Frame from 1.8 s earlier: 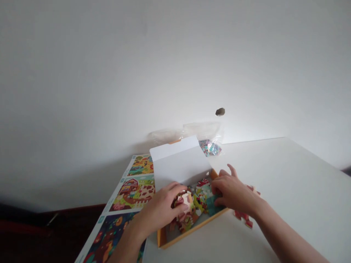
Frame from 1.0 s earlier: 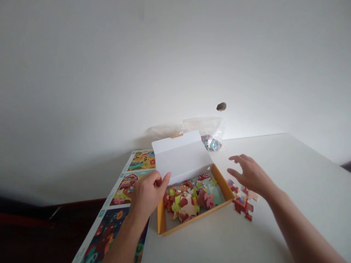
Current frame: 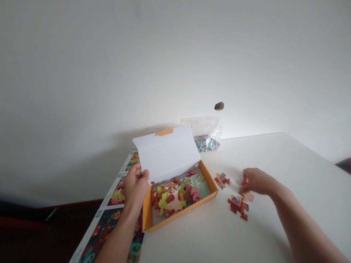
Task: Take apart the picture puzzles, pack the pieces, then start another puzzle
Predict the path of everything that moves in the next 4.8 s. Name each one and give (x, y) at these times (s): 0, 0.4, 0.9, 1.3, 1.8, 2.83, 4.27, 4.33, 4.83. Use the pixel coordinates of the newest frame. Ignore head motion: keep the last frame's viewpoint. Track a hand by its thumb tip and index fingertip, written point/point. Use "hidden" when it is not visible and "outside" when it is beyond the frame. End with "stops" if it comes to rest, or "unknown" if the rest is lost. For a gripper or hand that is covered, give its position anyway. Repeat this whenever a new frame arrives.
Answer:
orange cardboard puzzle box: (175, 186) (176, 186) (176, 185) (176, 185) (178, 184) (178, 184) (208, 185) (219, 180) (243, 159)
pink and peach puzzle piece: (247, 194) (228, 180) (221, 177) (224, 180) (235, 200) (227, 208) hidden hidden hidden
red and purple striped puzzle piece: (222, 180) (222, 180) (218, 179) (221, 183) (234, 203) (226, 210) hidden hidden hidden
red puzzle piece with blue patch: (239, 206) (239, 206) (239, 206) (239, 206) (233, 207) (228, 213) hidden hidden hidden
left hand: (149, 170)/(146, 164) (149, 170)/(147, 164) (150, 170)/(147, 163) (149, 170)/(147, 164) (151, 170)/(149, 163) (151, 170)/(149, 163) (176, 179)/(176, 167) (179, 182)/(180, 169) (184, 188)/(189, 182)
right hand: (243, 192)/(245, 184) (226, 174)/(230, 176) (219, 183)/(223, 173) (219, 185)/(226, 179) (250, 216)/(241, 202) (237, 212)/(232, 208) (236, 170)/(233, 169) (242, 167)/(239, 166) (233, 181)/(233, 170)

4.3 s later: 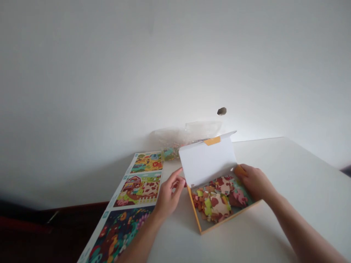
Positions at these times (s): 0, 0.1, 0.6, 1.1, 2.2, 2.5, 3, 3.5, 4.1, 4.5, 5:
orange cardboard puzzle box: (216, 188) (225, 184) (250, 165) (262, 144) (274, 137) (272, 144) (274, 145) (271, 140) (279, 147) (277, 153) (277, 153)
left hand: (184, 182)/(183, 170) (186, 185)/(187, 172) (191, 191)/(196, 186) (191, 191)/(196, 189) (152, 220)/(145, 200) (148, 223)/(142, 203) (151, 224)/(145, 204) (164, 188)/(159, 180) (178, 184)/(180, 178) (178, 185)/(182, 180) (178, 184)/(183, 180)
right hand: (243, 174)/(239, 174) (248, 172)/(245, 171) (240, 186)/(240, 174) (256, 158)/(254, 150) (267, 146)/(282, 131) (266, 148)/(280, 135) (264, 150)/(279, 135) (273, 119)/(272, 107) (252, 160)/(254, 150) (252, 169)/(246, 158) (238, 165)/(240, 152)

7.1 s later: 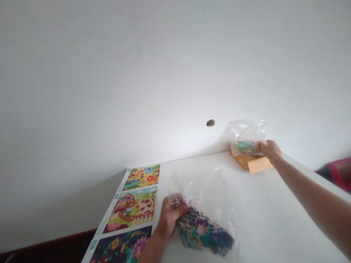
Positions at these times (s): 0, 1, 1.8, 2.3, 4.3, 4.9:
clear bag of yellow and green puzzle pieces: (248, 141) (257, 138) stops
clear plastic bag for dark blue puzzle: (205, 219) (192, 185) (202, 202) (203, 203) (202, 214) (201, 214)
bunch of dark blue and teal puzzle pieces: (204, 232) (197, 192) (210, 200) (209, 201) (203, 216) (202, 216)
left hand: (189, 205)/(186, 206) (168, 194)/(176, 182) (183, 193)/(180, 189) (189, 201)/(188, 193) unknown
right hand: (259, 139)/(265, 139) (208, 194)/(200, 188) (216, 185)/(216, 195) (216, 187)/(220, 198) (215, 211)/(213, 220) (216, 208)/(214, 216)

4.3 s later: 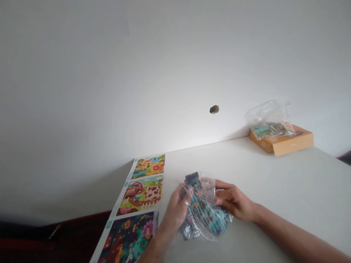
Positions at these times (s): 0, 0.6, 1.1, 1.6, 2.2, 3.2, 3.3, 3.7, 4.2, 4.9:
clear plastic bag for dark blue puzzle: (202, 207) (201, 207) (199, 206) (202, 206) (202, 208) (210, 186) (211, 186) (213, 185) (212, 184) (214, 181)
bunch of dark blue and teal puzzle pieces: (203, 208) (203, 208) (205, 209) (209, 213) (210, 215) (196, 215) (197, 214) (198, 211) (197, 212) (194, 209)
right hand: (217, 203)/(215, 212) (218, 200)/(216, 207) (220, 184)/(218, 193) (219, 182)/(220, 192) (219, 184)/(218, 194) (231, 165)/(230, 173) (232, 165)/(231, 173) (234, 162)/(232, 171) (233, 163)/(232, 171) (237, 161)/(235, 169)

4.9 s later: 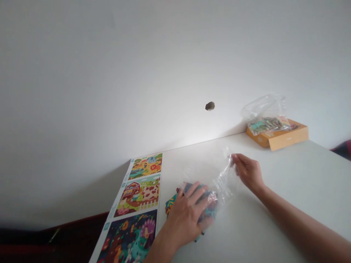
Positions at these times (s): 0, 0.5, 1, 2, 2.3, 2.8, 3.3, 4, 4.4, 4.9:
clear plastic bag for dark blue puzzle: (211, 178) (239, 144) (216, 163) (286, 138) (283, 140) (308, 164) stops
bunch of dark blue and teal puzzle pieces: (192, 207) (191, 205) (193, 210) (194, 212) (196, 214) (198, 213) (197, 208) (201, 203) (200, 202) (200, 200)
left hand: (214, 220)/(216, 200) (209, 219)/(213, 194) (205, 212)/(208, 197) (207, 213)/(210, 197) (202, 218)/(202, 192) (199, 232)/(195, 187) (191, 211)/(186, 178) (191, 191)/(186, 172) (187, 192)/(182, 172) (185, 191)/(189, 177)
right hand: (234, 156)/(232, 164) (267, 141)/(260, 146) (239, 150)/(237, 154) (295, 141)/(301, 133) (272, 142)/(273, 135) (245, 148)/(242, 143) (208, 223)/(191, 191) (207, 190)/(200, 171) (206, 197)/(199, 177) (207, 201)/(197, 185)

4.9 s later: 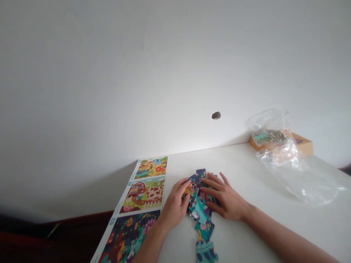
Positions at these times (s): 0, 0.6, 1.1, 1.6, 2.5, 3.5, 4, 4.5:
bunch of dark blue and teal puzzle pieces: (202, 204) (202, 204) (201, 204) (202, 204) (200, 199) (199, 195) (203, 193) (203, 188)
left hand: (188, 194)/(192, 181) (191, 199)/(194, 181) (191, 197)/(193, 184) (193, 198)/(197, 185) (189, 192)/(188, 180) (191, 200)/(195, 185) (188, 201)/(197, 188) (186, 196)/(194, 183)
right hand: (209, 206)/(199, 189) (209, 205)/(201, 185) (213, 208)/(201, 187) (208, 213)/(199, 185) (212, 189)/(210, 171) (209, 207)/(200, 192) (211, 241)/(195, 213) (207, 227)/(196, 218)

